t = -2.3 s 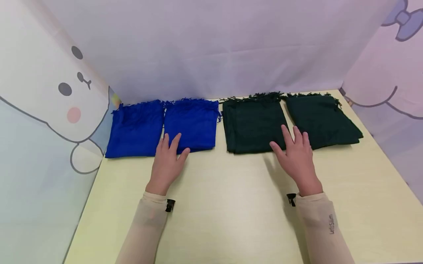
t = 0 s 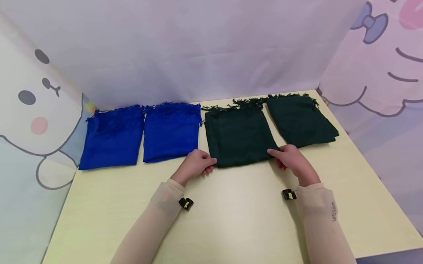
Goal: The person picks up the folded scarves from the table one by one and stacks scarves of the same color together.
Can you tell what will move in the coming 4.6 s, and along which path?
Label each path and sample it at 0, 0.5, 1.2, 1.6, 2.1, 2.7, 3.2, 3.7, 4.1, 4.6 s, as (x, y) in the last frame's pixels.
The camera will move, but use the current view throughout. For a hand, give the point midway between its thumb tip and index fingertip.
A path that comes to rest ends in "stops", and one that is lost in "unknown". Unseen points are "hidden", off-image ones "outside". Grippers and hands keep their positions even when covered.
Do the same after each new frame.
dark green folded scarf: (239, 136) (240, 141) (245, 144) (245, 136) stops
left hand: (215, 166) (214, 173) (212, 170) (229, 165) (270, 157) (285, 141) (296, 135) (306, 138) (307, 135) (301, 133)
right hand: (274, 157) (276, 164) (281, 165) (305, 153) (334, 142) (330, 135) (328, 139) (329, 137) (324, 136) (328, 131)

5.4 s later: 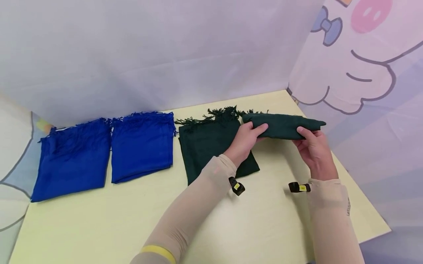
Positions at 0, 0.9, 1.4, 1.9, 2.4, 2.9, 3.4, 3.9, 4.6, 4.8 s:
dark green folded scarf: (281, 125) (283, 120) (273, 115) (259, 111) (243, 108) (229, 111) (226, 127) (225, 138) (224, 146) (224, 148)
left hand: (270, 125) (259, 124) (251, 121) (239, 119) (224, 118) (216, 123) (217, 139) (218, 156) (216, 165) (215, 168)
right hand: (302, 124) (302, 116) (292, 110) (278, 107) (262, 101) (247, 104) (247, 121) (247, 137) (245, 156) (248, 158)

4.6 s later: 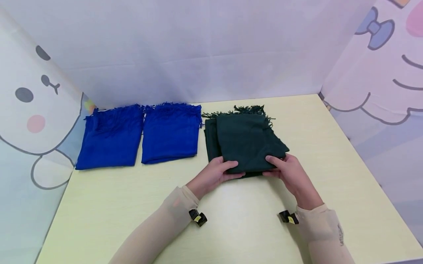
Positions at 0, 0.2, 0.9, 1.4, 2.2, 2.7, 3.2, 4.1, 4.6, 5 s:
left hand: (239, 160) (238, 163) (235, 172) (212, 169) (145, 148) (146, 156) (150, 148) (150, 138) (150, 151) (148, 162)
right hand: (269, 155) (271, 157) (271, 166) (275, 151) (200, 144) (197, 146) (195, 151) (193, 146) (193, 147) (191, 155)

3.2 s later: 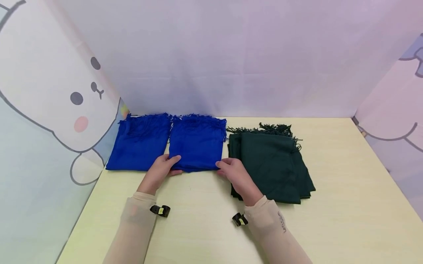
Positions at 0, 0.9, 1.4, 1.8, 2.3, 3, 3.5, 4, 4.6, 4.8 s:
blue folded scarf: (197, 144) (198, 140) (198, 144) (198, 148) (196, 156) (195, 162) stops
left hand: (174, 156) (176, 146) (175, 158) (172, 169) (170, 180) (167, 189) (154, 185) (142, 166) (120, 157) (121, 158)
right hand: (218, 163) (216, 158) (216, 159) (214, 167) (213, 178) (212, 188) (215, 188) (178, 169) (157, 160) (153, 159)

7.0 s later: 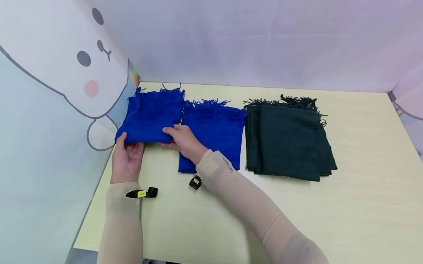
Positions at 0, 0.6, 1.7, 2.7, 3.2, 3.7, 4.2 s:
blue folded scarf: (151, 117) (143, 120) (149, 108) (203, 81) (205, 97) (206, 118) (209, 130)
left hand: (122, 132) (112, 125) (118, 108) (174, 75) (179, 92) (178, 117) (179, 139)
right hand: (164, 126) (162, 123) (175, 107) (225, 79) (227, 94) (228, 125) (224, 146)

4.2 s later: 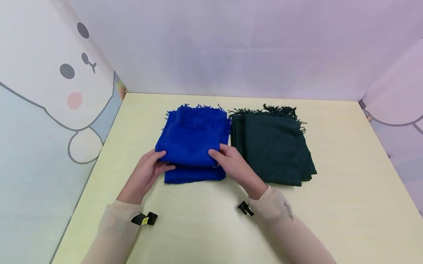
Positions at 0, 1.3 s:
left hand: (165, 148) (163, 171)
right hand: (209, 154) (217, 174)

